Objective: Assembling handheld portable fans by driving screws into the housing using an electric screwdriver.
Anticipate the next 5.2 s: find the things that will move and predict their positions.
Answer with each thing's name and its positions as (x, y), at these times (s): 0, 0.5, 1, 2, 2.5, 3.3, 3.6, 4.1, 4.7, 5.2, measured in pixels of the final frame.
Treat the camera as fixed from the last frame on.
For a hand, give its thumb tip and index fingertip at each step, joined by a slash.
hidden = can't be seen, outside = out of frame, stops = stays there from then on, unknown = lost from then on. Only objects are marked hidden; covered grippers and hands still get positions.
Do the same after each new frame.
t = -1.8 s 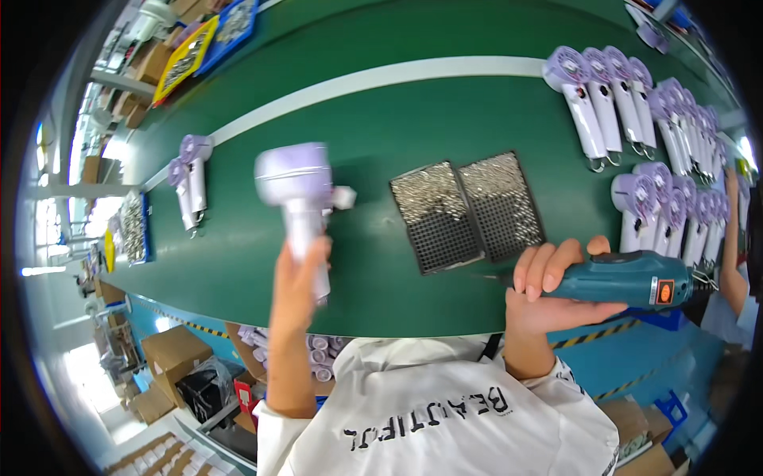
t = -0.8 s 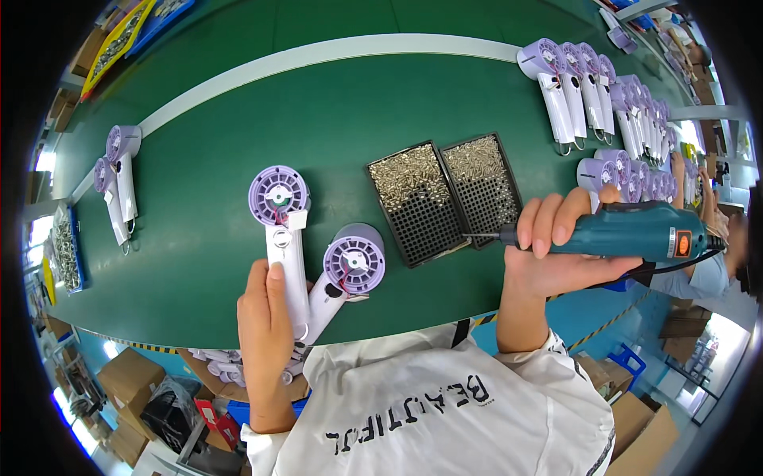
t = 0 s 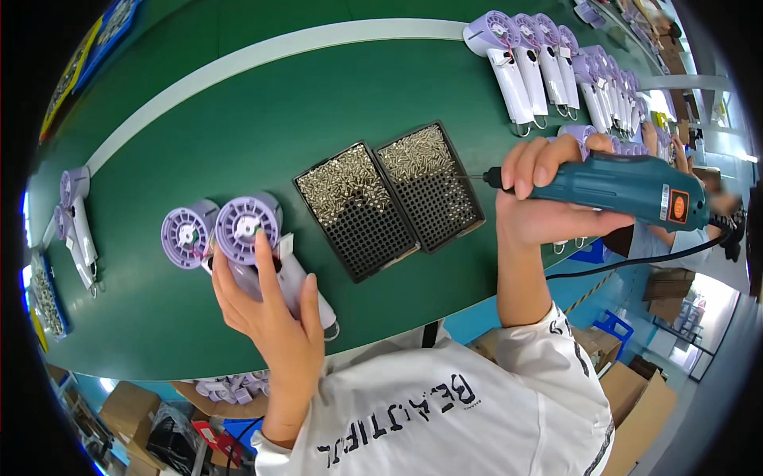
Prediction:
teal electric screwdriver: (606, 188) (607, 170) (614, 195) (618, 200) (617, 198) (615, 196) (618, 194) (616, 196) (590, 207) (579, 185)
purple and white handheld fan: (274, 262) (298, 246) (298, 246) (298, 246) (298, 246) (298, 246) (298, 246) (298, 246) (298, 246) (276, 259)
left hand: (309, 280)/(260, 239) (306, 301)/(279, 256) (442, 253)/(446, 183) (389, 235)/(406, 168) (381, 225)/(398, 169) (392, 228)/(408, 176) (425, 214)/(444, 170) (426, 209)/(449, 137) (278, 245)/(211, 157) (271, 259)/(234, 193)
right hand: (634, 244)/(594, 131) (640, 229)/(599, 124) (642, 241)/(619, 150) (654, 244)/(639, 157) (655, 241)/(639, 157) (655, 239)/(635, 159) (655, 233)/(632, 156) (654, 233)/(629, 158) (627, 256)/(569, 147) (622, 252)/(554, 128)

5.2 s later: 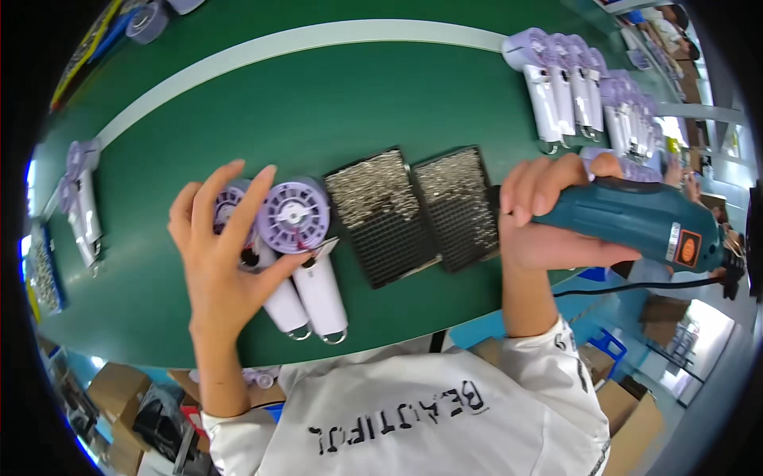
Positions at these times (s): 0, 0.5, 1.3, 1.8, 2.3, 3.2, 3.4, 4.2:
teal electric screwdriver: (614, 214) (602, 237) (606, 275) (446, 361) (356, 333) (613, 237) (608, 224) (625, 258)
purple and white handheld fan: (308, 252) (327, 267) (326, 271) (339, 270) (338, 269) (330, 274) stops
left hand: (296, 251)/(266, 178) (308, 273)/(281, 217) (305, 272)/(281, 214) (319, 266)/(289, 209) (319, 266)/(292, 209) (311, 270)/(296, 204) (310, 273)/(295, 204) (320, 270)/(299, 204)
right hand: (642, 280)/(601, 159) (636, 291)/(587, 178) (656, 340)/(644, 224) (565, 473)/(357, 302) (372, 341)/(324, 261) (642, 305)/(617, 162) (639, 285)/(607, 158) (667, 333)/(662, 187)

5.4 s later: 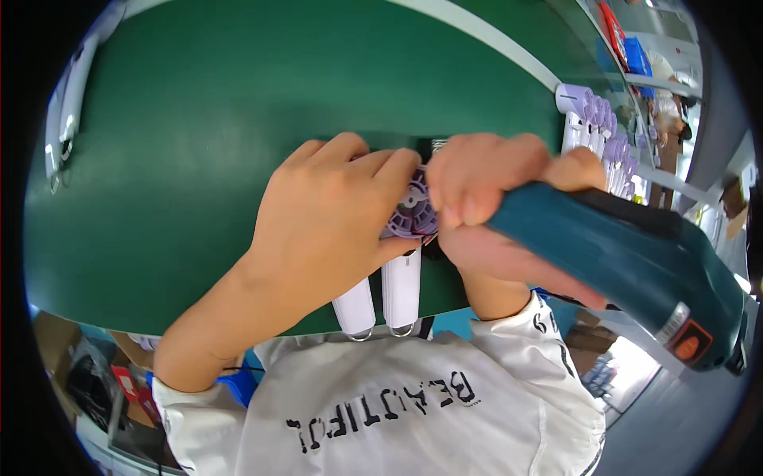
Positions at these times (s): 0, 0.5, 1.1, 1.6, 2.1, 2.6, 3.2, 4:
teal electric screwdriver: (590, 250) (610, 243) (606, 244) (628, 294) (590, 298) (601, 249) (543, 168) (529, 165)
left hand: (403, 229)/(394, 181) (380, 229)/(397, 157) (377, 229)/(396, 150) (391, 229)/(403, 157) (394, 222)/(394, 169) (391, 233)/(399, 166) (403, 227)/(404, 167) (405, 225)/(404, 166)
right hand: (617, 306)/(601, 150) (618, 289)/(628, 208) (610, 289)/(611, 201) (654, 340)/(674, 264) (622, 365)/(620, 249) (651, 301)/(644, 191) (595, 184)/(553, 136) (571, 177)/(544, 134)

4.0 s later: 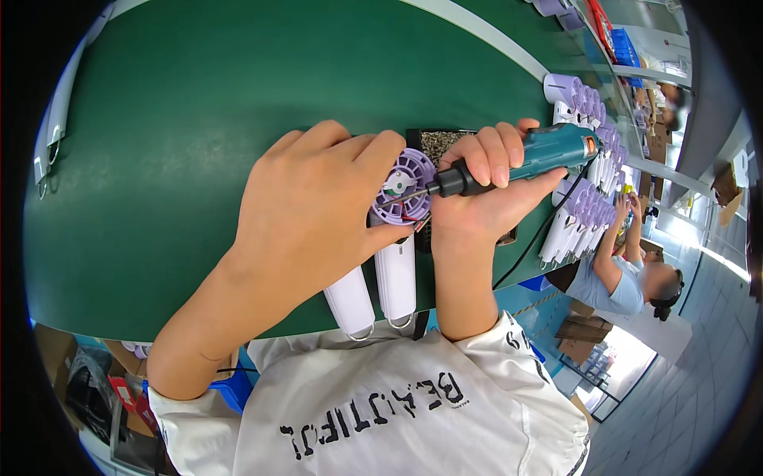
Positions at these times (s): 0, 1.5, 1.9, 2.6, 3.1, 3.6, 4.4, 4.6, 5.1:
teal electric screwdriver: (525, 156) (590, 273) (562, 250) (616, 235) (611, 229) (605, 224) (612, 242) (622, 271) (597, 312)
purple and white handheld fan: (346, 286) (346, 286) (346, 286) (342, 222) (323, 257) (324, 256) (336, 256) (358, 256) (372, 255)
purple and white handheld fan: (397, 231) (402, 229) (404, 249) (405, 177) stops
left hand: (399, 218)/(398, 157) (398, 205)/(399, 161) (406, 214)/(403, 169) (356, 215)/(376, 95) (348, 255)/(323, 177) (349, 256)/(317, 172) (363, 261)/(334, 172) (379, 257)/(368, 173) (382, 245)/(378, 171)
right hand: (567, 168)/(540, 125) (609, 332)/(542, 215) (588, 310)/(520, 204) (623, 283)/(626, 202) (609, 280)/(617, 192) (601, 277)/(607, 183) (619, 289)/(635, 201) (650, 319)/(658, 245) (640, 392)/(660, 250)

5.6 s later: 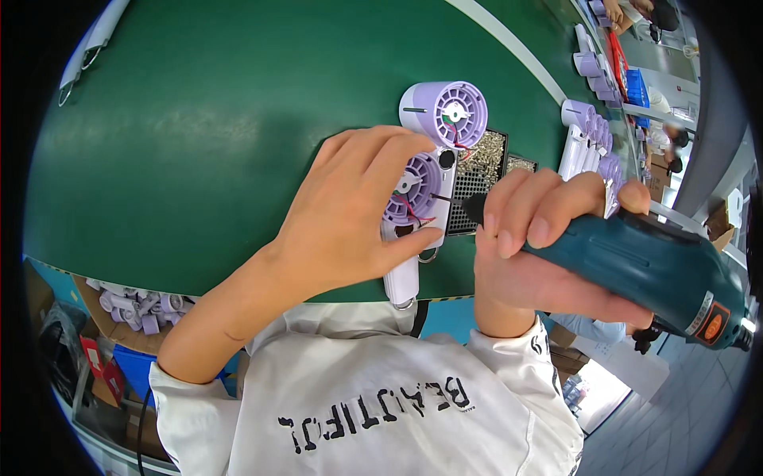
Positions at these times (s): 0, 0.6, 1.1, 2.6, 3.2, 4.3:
teal electric screwdriver: (620, 259) (630, 295) (596, 265) (606, 233) (627, 274) (652, 253)
purple and white handheld fan: (403, 226) (406, 226) (404, 225) (370, 216) (432, 228) (407, 216)
left hand: (416, 223)/(432, 150) (416, 201)/(429, 155) (404, 228)/(425, 149) (389, 220)/(390, 136) (457, 253)/(477, 234) (412, 172)/(418, 139)
right hand: (647, 342)/(648, 178) (647, 372)/(676, 242) (612, 330)/(608, 197) (610, 277)/(617, 203) (658, 308)/(664, 244) (575, 335)/(580, 173)

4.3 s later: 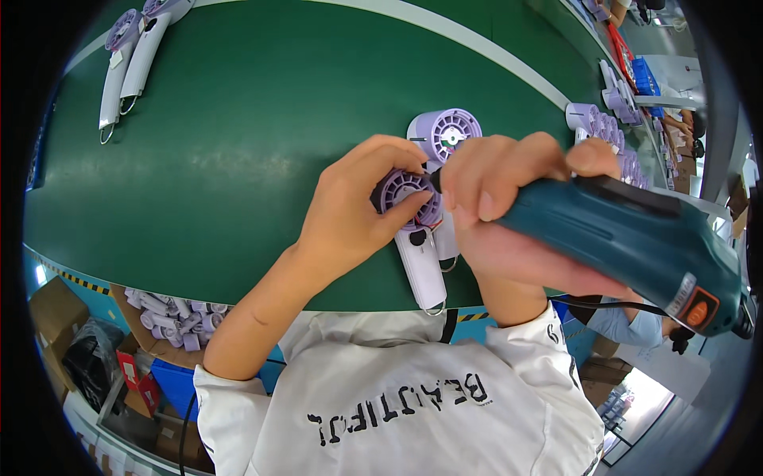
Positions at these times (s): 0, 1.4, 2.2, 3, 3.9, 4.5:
teal electric screwdriver: (602, 232) (643, 241) (624, 250) (546, 213) (554, 235) (605, 252)
purple and white handheld fan: (415, 232) (396, 225) (418, 228) (417, 233) (424, 233) (390, 199)
left hand: (416, 194)/(416, 165) (354, 144)/(379, 158) (409, 201)/(392, 151) (416, 235)/(417, 165) (433, 228)/(428, 162) (390, 200)/(395, 131)
right hand: (537, 316)/(515, 174) (648, 281)/(649, 205) (654, 281)/(650, 228) (589, 233)/(571, 174) (570, 298)/(500, 201) (598, 313)/(524, 197)

